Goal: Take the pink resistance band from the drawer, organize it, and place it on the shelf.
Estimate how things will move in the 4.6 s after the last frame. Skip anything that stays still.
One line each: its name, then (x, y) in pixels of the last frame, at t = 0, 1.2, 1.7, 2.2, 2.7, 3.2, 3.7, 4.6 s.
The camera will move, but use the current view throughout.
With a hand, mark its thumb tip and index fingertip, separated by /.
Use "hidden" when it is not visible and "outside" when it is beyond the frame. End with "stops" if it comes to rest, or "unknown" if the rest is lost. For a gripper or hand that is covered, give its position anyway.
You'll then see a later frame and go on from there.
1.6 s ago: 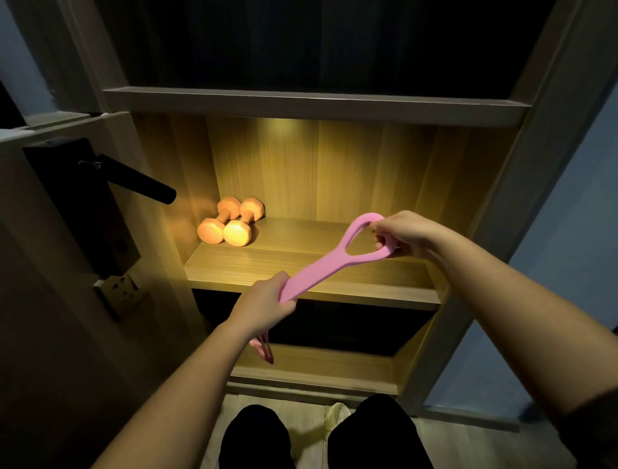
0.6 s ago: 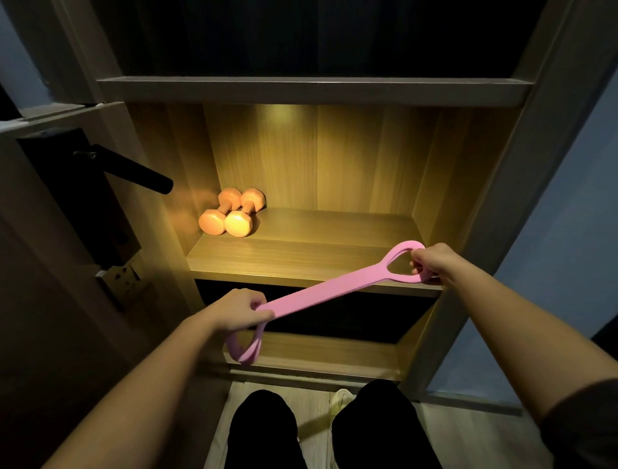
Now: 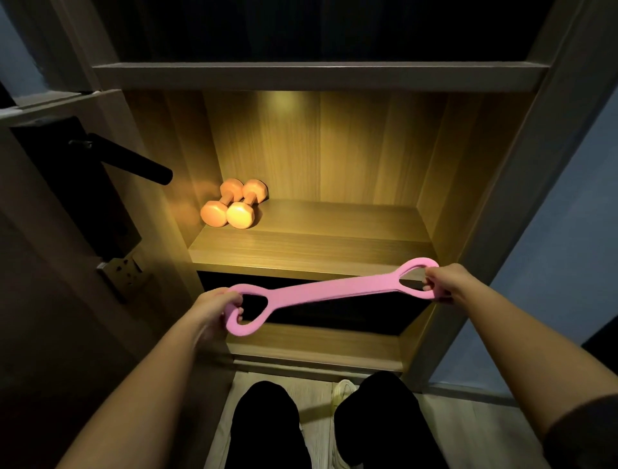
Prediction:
flat pink resistance band with heart handles: (333, 289) (318, 325) (318, 317) (319, 317) (319, 321) (315, 347) (315, 339) (296, 247)
left hand: (242, 303)/(244, 302) (272, 289)/(281, 296) (311, 305)/(312, 303) (316, 311)/(316, 307) (309, 307)/(311, 310) (317, 319)/(312, 312) (321, 311)/(318, 304) (286, 233)/(288, 243)
right hand: (429, 281)/(426, 285) (360, 267)/(354, 280) (321, 305)/(322, 301) (316, 312)/(320, 306) (321, 315)/(323, 310) (329, 314)/(319, 316) (332, 320)/(320, 304) (308, 233)/(305, 235)

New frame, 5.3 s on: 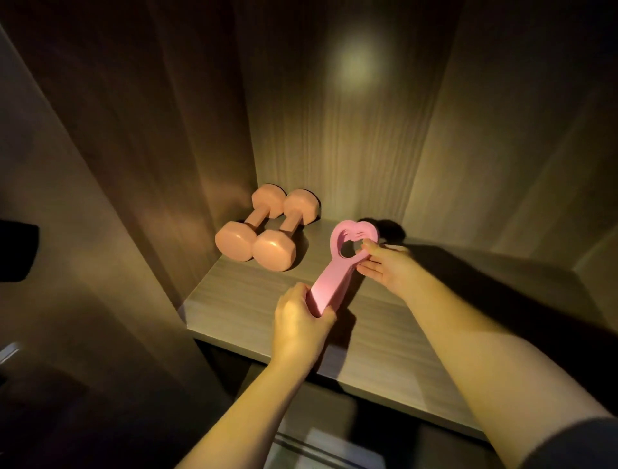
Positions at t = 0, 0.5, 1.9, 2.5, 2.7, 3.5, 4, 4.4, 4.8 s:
flat pink resistance band with heart handles: (341, 266) (325, 236) (325, 237) (325, 242) stops
left hand: (329, 308)/(317, 297) (318, 269)/(303, 250) (314, 280)/(304, 269) (314, 275)/(303, 269) (318, 285)/(305, 276) (314, 274)/(307, 261) (307, 283)/(303, 267) (308, 278)/(301, 266) (320, 296)/(303, 269)
right hand: (358, 244)/(358, 244) (340, 222)/(341, 226) (342, 222)/(348, 216) (340, 231)/(349, 234) (342, 230)/(352, 233) (347, 224)/(350, 219) (343, 228)/(337, 225) (345, 233)/(346, 219) (375, 272)/(381, 244)

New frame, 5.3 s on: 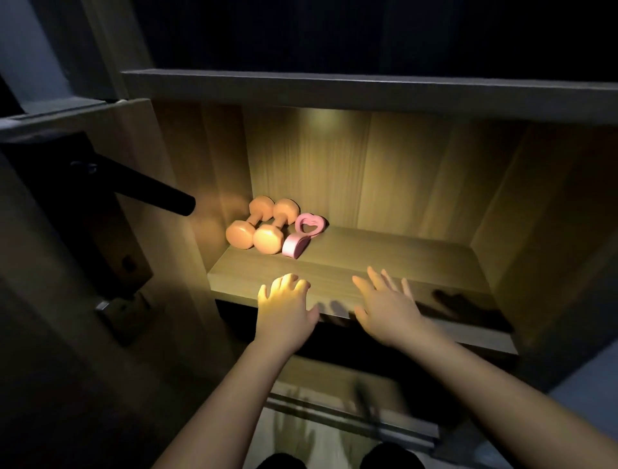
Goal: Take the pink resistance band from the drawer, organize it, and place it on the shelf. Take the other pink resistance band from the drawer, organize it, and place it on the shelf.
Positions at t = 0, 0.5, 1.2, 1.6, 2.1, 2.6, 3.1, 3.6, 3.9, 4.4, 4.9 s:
left hand: (320, 298)/(310, 281) (332, 272)/(321, 258) outside/(614, 342) outside outside outside outside outside outside outside outside
right hand: (355, 304)/(354, 273) (374, 283)/(372, 259) outside outside outside outside outside outside outside outside outside

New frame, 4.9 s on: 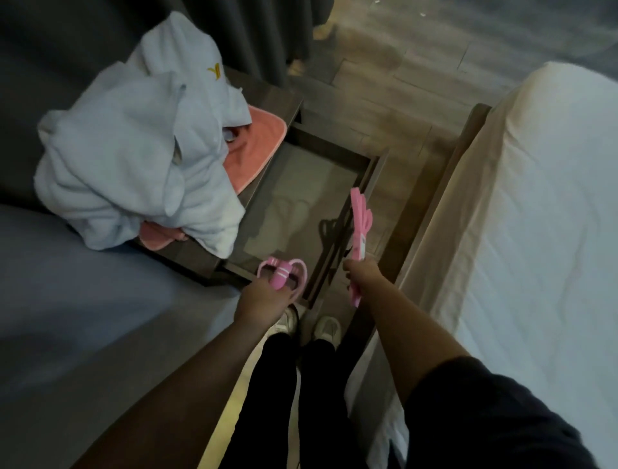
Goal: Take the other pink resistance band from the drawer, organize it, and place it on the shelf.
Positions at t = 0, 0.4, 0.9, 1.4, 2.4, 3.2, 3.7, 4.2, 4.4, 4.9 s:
bundled pink loop band with label: (359, 242) (345, 245) (320, 240) (291, 228) (249, 210) (259, 233) (217, 272) outside outside outside
pink figure-eight tube band with foam grips: (283, 277) (252, 320) (236, 315) (231, 312) (223, 297) (208, 307) (164, 391) outside outside outside
dark wooden nightstand drawer: (304, 213) (308, 213) (298, 208) (287, 199) (277, 190) (276, 175) stops
left hand: (285, 284)/(280, 289) (252, 315)/(248, 328) (236, 315)/(232, 327) (232, 309)/(229, 318) (230, 302)/(228, 313) (215, 305)/(212, 319) (172, 372)/(155, 406) outside outside outside
right hand: (344, 267)/(353, 268) (325, 271)/(331, 273) (300, 265)/(303, 265) (272, 251)/(273, 248) (238, 242)/(236, 230) (266, 267)/(270, 260) (265, 305)/(265, 291) (179, 458)/(176, 422) outside outside

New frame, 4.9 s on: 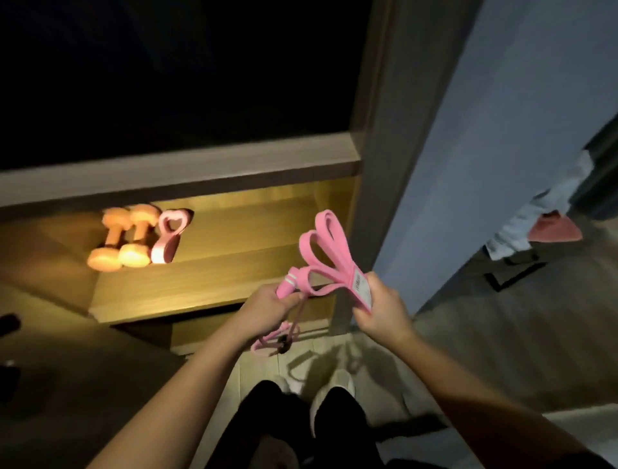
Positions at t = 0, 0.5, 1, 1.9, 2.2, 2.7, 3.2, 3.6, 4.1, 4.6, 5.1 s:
bundled pink loop band with label: (345, 269) (251, 348) (204, 315) (128, 296) (126, 293) (130, 293) (123, 299) (129, 304) stops
pink figure-eight tube band with foam grips: (284, 317) (215, 411) (172, 384) (135, 363) (131, 361) (132, 357) (120, 362) (155, 372) (208, 334) (200, 348) (197, 351)
left hand: (304, 292)/(298, 307) (218, 362)/(221, 366) (164, 353)/(159, 363) (127, 343)/(124, 351) (130, 342)/(128, 349) (128, 337)/(126, 345) (123, 341)/(123, 350) (142, 333)/(133, 352) (114, 343)/(118, 356) (104, 369)/(106, 376) (98, 381)/(102, 391)
right hand: (352, 306)/(355, 290) (270, 370)/(270, 334) (224, 330)/(231, 312) (145, 303)/(152, 283) (143, 300)/(144, 279) (158, 291)/(163, 276) (156, 301)/(151, 279) (207, 368)/(191, 343) (257, 307)/(258, 312) (253, 312)/(263, 318) (263, 306)/(264, 311)

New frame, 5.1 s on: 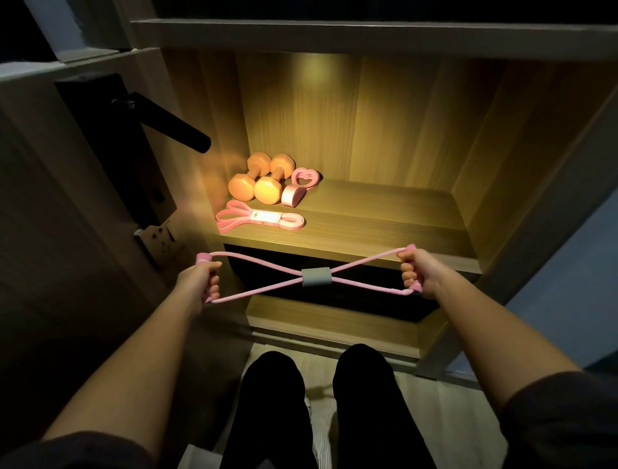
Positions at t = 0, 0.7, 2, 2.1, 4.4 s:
pink figure-eight tube band with foam grips: (317, 277) (321, 285) (304, 295) stops
left hand: (219, 264)/(220, 274) (212, 286)/(211, 283) (272, 265)/(280, 275) (291, 269)/(292, 278) (308, 283)/(311, 275)
right hand: (397, 259)/(401, 261) (411, 279)/(416, 277) (343, 269)/(344, 272) (330, 271)/(332, 274) (323, 279)/(324, 273)

